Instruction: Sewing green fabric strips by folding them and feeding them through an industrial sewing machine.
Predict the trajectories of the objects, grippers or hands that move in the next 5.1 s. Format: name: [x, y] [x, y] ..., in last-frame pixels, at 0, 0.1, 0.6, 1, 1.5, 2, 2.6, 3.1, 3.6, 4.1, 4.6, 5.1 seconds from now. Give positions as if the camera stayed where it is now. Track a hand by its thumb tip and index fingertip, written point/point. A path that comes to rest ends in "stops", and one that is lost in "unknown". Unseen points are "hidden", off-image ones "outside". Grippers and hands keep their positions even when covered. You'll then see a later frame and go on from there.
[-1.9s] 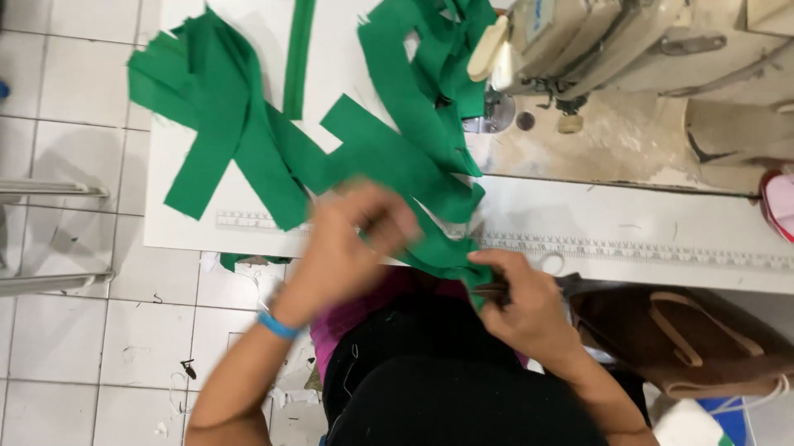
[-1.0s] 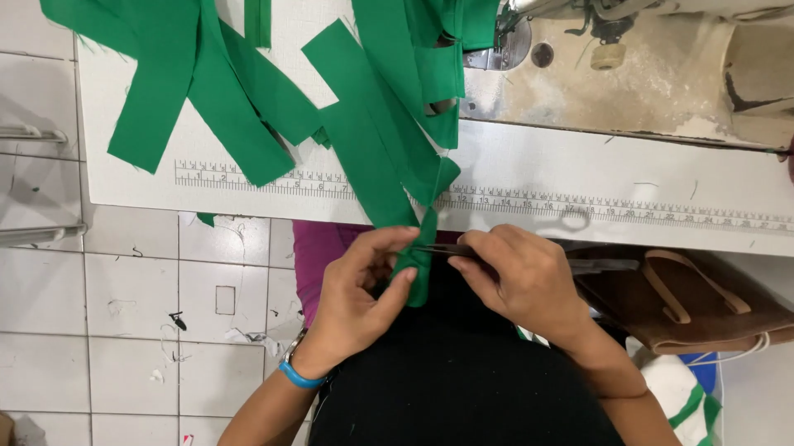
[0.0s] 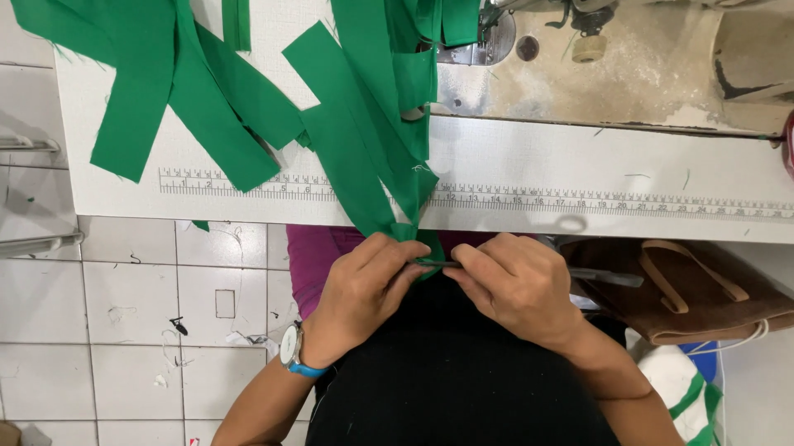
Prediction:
black scissors: [521, 269] [520, 267] [501, 248] [515, 254] [516, 259] [530, 235] [545, 234] [575, 245] [527, 240] [536, 254] [532, 237] [542, 229]
green fabric strip: [360, 149] [359, 149] [350, 152] [353, 166] [350, 169] [359, 181] [233, 194] [143, 45] stops
green fabric strip: [370, 62] [370, 62] [370, 62] [370, 62] [370, 62] [370, 62] [370, 62] [374, 55] [389, 176] [409, 184] [396, 171] [384, 185]
left hand: [425, 264]/[432, 247] [425, 267]/[431, 250] [416, 271]/[424, 267] [424, 275]/[433, 269] [427, 263]/[425, 261] [424, 271]/[420, 275] [146, 89]/[143, 95] [434, 172]/[430, 157] [431, 274]/[433, 271] [430, 237]/[451, 220] [415, 256]/[439, 253] [421, 261]/[443, 261]
right hand: [449, 270]/[455, 253] [448, 274]/[455, 256] [442, 250]/[456, 233] [442, 257]/[449, 236] [446, 262]/[456, 242] [449, 229]/[466, 213] [471, 217]/[479, 206] [518, 214]/[517, 198] [469, 245]/[480, 226] [471, 254]/[472, 236] [458, 238]/[465, 221] [472, 220]/[480, 205]

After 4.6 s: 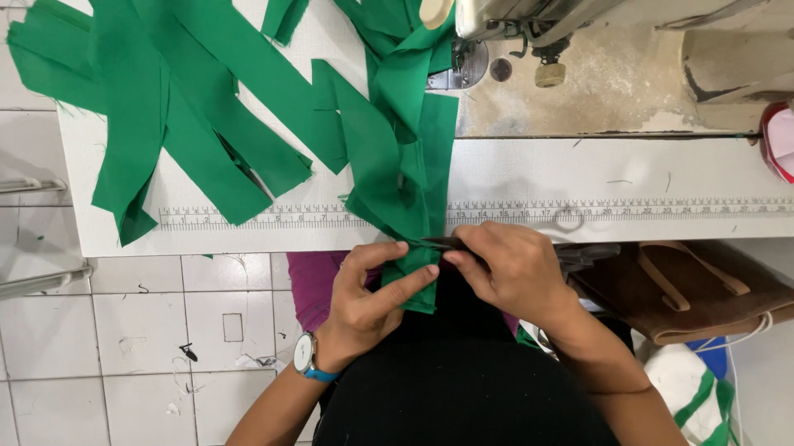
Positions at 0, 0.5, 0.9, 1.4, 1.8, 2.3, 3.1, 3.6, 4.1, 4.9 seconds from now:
black scissors: [521, 250] [530, 242] [527, 232] [512, 242] [520, 244] [529, 244] [568, 248] [506, 264] [501, 265] [483, 257]
green fabric strip: [382, 198] [372, 211] [374, 217] [364, 226] [377, 231] [341, 361] [186, 108] stops
green fabric strip: hidden hidden hidden [400, 136] [400, 136] [400, 136] [406, 142] [388, 188] [384, 197] [373, 229]
left hand: [409, 275]/[431, 272] [415, 280]/[436, 279] [415, 284]/[436, 284] [376, 305]/[422, 294] [374, 306]/[422, 299] [295, 427]/[332, 393] [428, 231]/[430, 217] [410, 291]/[406, 287] [408, 275]/[411, 276] [382, 279]/[390, 286]
right hand: [450, 255]/[456, 237] [463, 237]/[470, 221] [449, 222]/[459, 212] [464, 233]/[472, 221] [459, 240]/[467, 227] [479, 231]/[484, 216] [518, 219]/[507, 209] [434, 276]/[439, 260] [437, 271]/[431, 252] [415, 256]/[428, 240]

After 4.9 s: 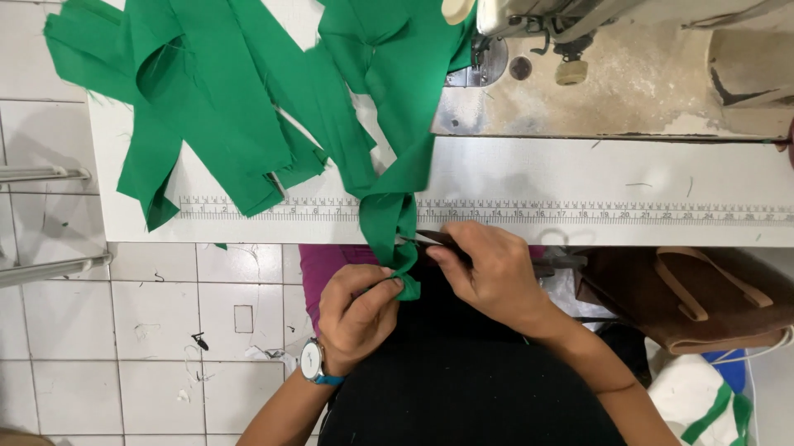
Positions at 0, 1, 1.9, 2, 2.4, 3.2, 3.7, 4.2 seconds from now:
black scissors: [496, 254] [545, 249] [513, 251] [512, 251] [516, 248] [557, 257] [565, 255] [557, 244]
green fabric strip: [387, 223] [214, 141] [199, 109] stops
green fabric strip: hidden [349, 155] [381, 178] [380, 178] [383, 184] [277, 95] stops
green fabric strip: hidden [435, 104] [435, 104] [435, 104] [435, 104] [435, 104] [462, 137] [456, 163]
left hand: [395, 272]/[402, 279] [159, 26]/outside [436, 269]/[435, 266] [440, 266]/[440, 263] [429, 267]/[427, 266] [400, 207]/[407, 209] [443, 198]/[425, 208] [442, 189]/[439, 215]
right hand: [428, 251]/[441, 236] [503, 230]/[498, 222] [459, 261]/[466, 245] [460, 262]/[467, 244] [475, 253]/[475, 235] [502, 238]/[501, 226] [503, 237]/[504, 222] [471, 232]/[484, 218]

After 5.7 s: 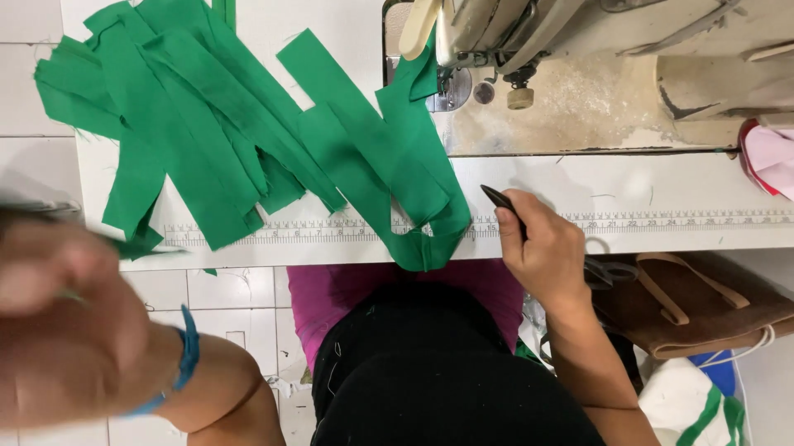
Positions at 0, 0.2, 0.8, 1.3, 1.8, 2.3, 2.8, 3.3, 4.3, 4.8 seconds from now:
black scissors: [548, 239] [549, 237] [544, 244] [517, 240] [532, 243] [563, 230] [558, 233] [556, 236] [557, 238] [569, 230]
green fabric strip: [118, 248] [214, 138] [236, 127] stops
green fabric strip: [366, 142] [366, 142] [368, 131] [379, 145] [375, 152] [381, 145] [391, 158] [393, 163] [392, 180] [155, 203]
left hand: [14, 346]/[29, 286] [82, 81]/[129, 56] [400, 242]/[396, 227] [423, 242]/[415, 243] [430, 242]/[430, 243] [422, 210]/[423, 201] [435, 202]/[439, 182] [426, 200]/[452, 202] [436, 269]/[429, 256] [19, 88]/[30, 104]
right hand: [504, 211]/[504, 199] [509, 208]/[508, 196] [498, 230]/[487, 219] [455, 241]/[464, 225] [465, 243]/[469, 229] [476, 221]/[485, 215] [466, 238]/[473, 226] [465, 245]/[470, 233] [482, 241]/[483, 222] [508, 204]/[508, 192]

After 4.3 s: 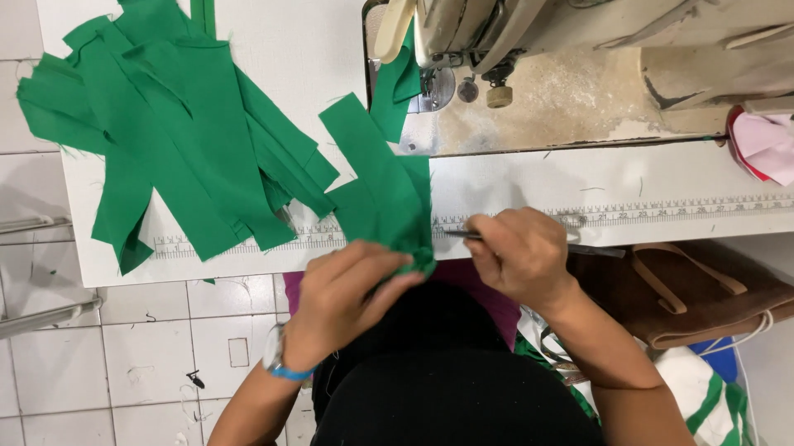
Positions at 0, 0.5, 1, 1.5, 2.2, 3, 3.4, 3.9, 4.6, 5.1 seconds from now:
black scissors: [533, 243] [545, 229] [646, 203] [647, 184] [657, 175] [675, 155] stops
green fabric strip: [378, 186] [143, 220] [120, 132] stops
green fabric strip: hidden hidden hidden hidden hidden hidden [438, 280] [473, 278] [461, 276] [463, 230]
left hand: [422, 275]/[414, 263] outside/[6, 131] [412, 124]/[416, 106] [408, 108]/[414, 91] [354, 89]/[364, 86] [351, 184]/[356, 191] [446, 268]/[450, 222] [462, 301]/[460, 294] [466, 261]/[483, 257] [428, 217]/[447, 203]
right hand: [468, 245]/[469, 225] [493, 206]/[493, 193] [597, 156]/[601, 140] [593, 153]/[600, 131] [597, 156]/[597, 138] [484, 259]/[443, 218] [456, 261]/[445, 261] [511, 275]/[511, 222] [468, 266]/[461, 231] [505, 228]/[502, 217]

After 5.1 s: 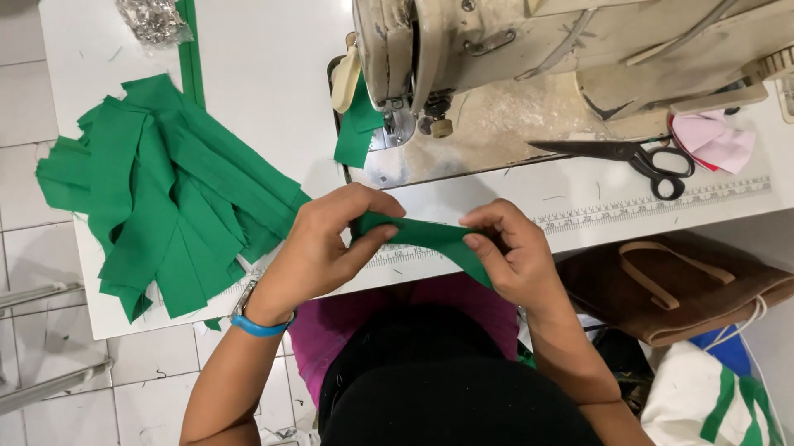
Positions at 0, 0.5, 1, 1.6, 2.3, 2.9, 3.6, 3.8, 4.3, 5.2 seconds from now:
green fabric strip: [428, 238] [424, 233] [394, 235] [391, 215] [387, 207] [386, 208] [391, 213] [392, 213] [391, 205] [390, 190]
left hand: [392, 228]/[405, 213] [388, 224]/[396, 206] [374, 199]/[385, 190] [389, 154]/[386, 161] [395, 145]/[388, 133] [397, 146]/[392, 133] [400, 149]/[395, 132] [398, 147]/[396, 132] [401, 197]/[392, 189] [406, 172]/[401, 152]
right hand: [470, 233]/[466, 223] [455, 233]/[453, 212] [422, 257]/[418, 236] [401, 238]/[398, 216] [429, 138]/[397, 129] [433, 140]/[396, 132] [436, 141]/[404, 137] [437, 141]/[405, 138] [418, 149]/[395, 143] [402, 165]/[406, 171]

